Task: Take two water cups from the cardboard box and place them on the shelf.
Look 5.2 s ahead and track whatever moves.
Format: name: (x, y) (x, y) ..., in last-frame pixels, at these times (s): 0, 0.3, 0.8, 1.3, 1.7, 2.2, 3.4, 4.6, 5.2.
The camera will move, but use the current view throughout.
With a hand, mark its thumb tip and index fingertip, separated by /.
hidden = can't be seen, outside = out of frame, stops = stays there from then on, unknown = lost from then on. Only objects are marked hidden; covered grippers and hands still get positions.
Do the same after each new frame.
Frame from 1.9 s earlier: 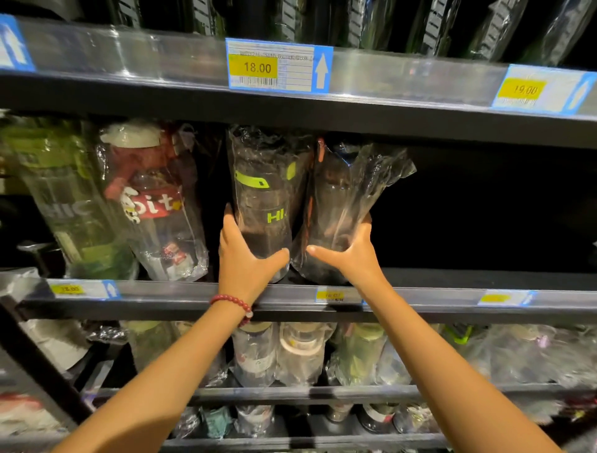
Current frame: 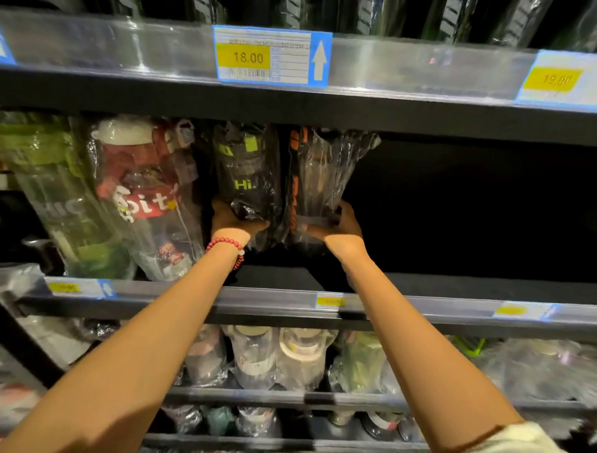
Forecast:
left hand: (264, 223)/(223, 205) (273, 258)/(237, 231) outside unknown
right hand: (298, 225)/(323, 204) (307, 258)/(319, 234) outside outside outside outside outside outside unknown

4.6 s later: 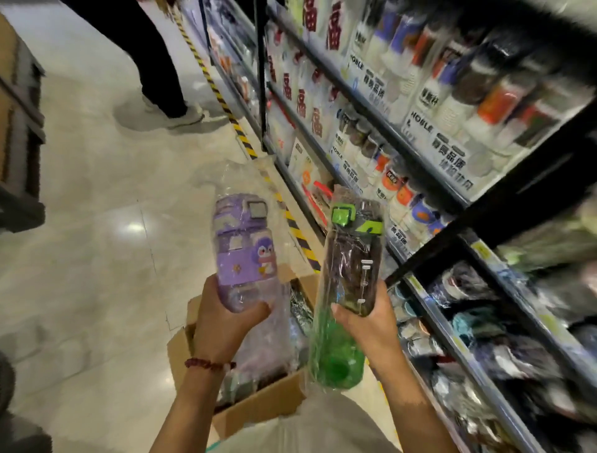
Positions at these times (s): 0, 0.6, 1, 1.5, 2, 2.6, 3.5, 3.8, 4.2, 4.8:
lilac penguin bottle: (248, 271) (417, 329) outside outside outside outside outside outside outside outside
black-to-green gradient bottle: (348, 291) outside outside hidden hidden hidden outside outside outside outside
left hand: (271, 307)/(245, 273) (442, 435)/(415, 332) outside unknown
right hand: (325, 310)/(350, 269) outside outside unknown

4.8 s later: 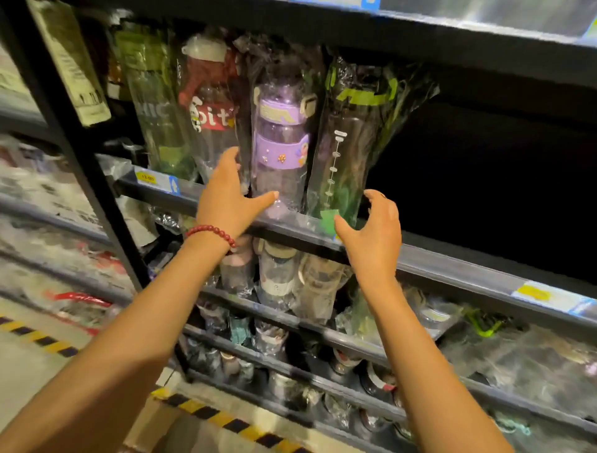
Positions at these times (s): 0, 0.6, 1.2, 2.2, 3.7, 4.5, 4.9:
left hand: (278, 192)/(237, 146) outside outside outside outside outside outside
right hand: (336, 211)/(368, 188) outside/(147, 451) outside outside outside outside outside

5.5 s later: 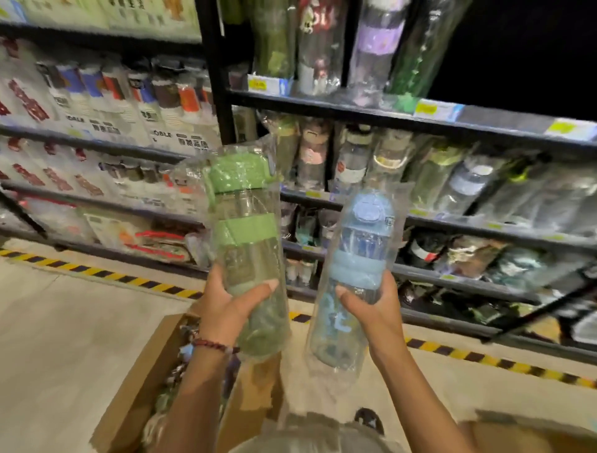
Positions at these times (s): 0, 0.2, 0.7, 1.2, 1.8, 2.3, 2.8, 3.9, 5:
clear bottle with sage green lid and band: (248, 252) (338, 224) (533, 125) (528, 80) (515, 49) (513, 39) (497, 52) (474, 46) (478, 37)
light blue bottle with 'RE' lettering: (354, 278) (452, 254) outside outside (573, 62) (582, 50) (552, 53) (518, 50) (522, 39)
left hand: (280, 283)/(245, 249) (365, 264)/(330, 227) (568, 167)/(505, 136) (554, 96)/(510, 79) (538, 49)/(509, 57) (537, 50)/(511, 32) (513, 71)/(477, 67) (440, 98)/(441, 110) (481, 94)/(476, 78)
right hand: (335, 290)/(355, 257) (426, 265)/(443, 237) outside (573, 103)/outside (562, 51)/(566, 54) (569, 41)/(592, 36) (522, 69)/(546, 50) (493, 86)/(518, 66) (501, 98)/(513, 81)

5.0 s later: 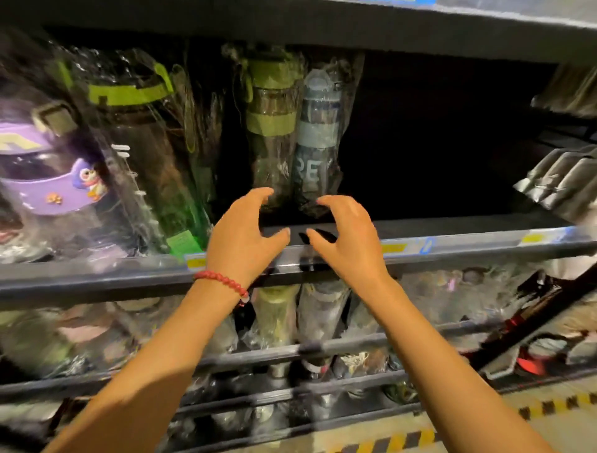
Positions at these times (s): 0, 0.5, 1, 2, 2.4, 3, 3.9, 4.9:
left hand: (277, 231)/(267, 205) (204, 441)/(194, 399) outside outside outside outside outside unknown
right hand: (308, 228)/(317, 200) (269, 413)/(263, 383) outside outside outside outside outside outside

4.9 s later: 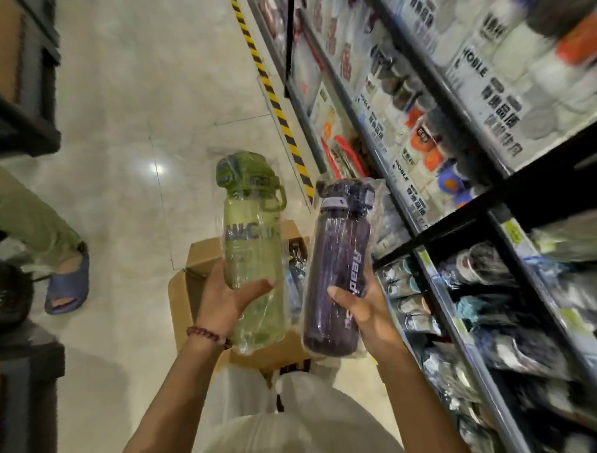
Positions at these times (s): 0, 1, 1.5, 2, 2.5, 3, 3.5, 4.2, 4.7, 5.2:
lime green translucent bottle: (253, 252) outside outside hidden hidden hidden hidden hidden hidden hidden
dark purple 'Ready' bottle: (339, 268) outside hidden hidden hidden hidden hidden hidden hidden hidden
left hand: (277, 284)/(252, 257) outside/(397, 424) outside unknown
right hand: (323, 294)/(335, 258) outside unknown

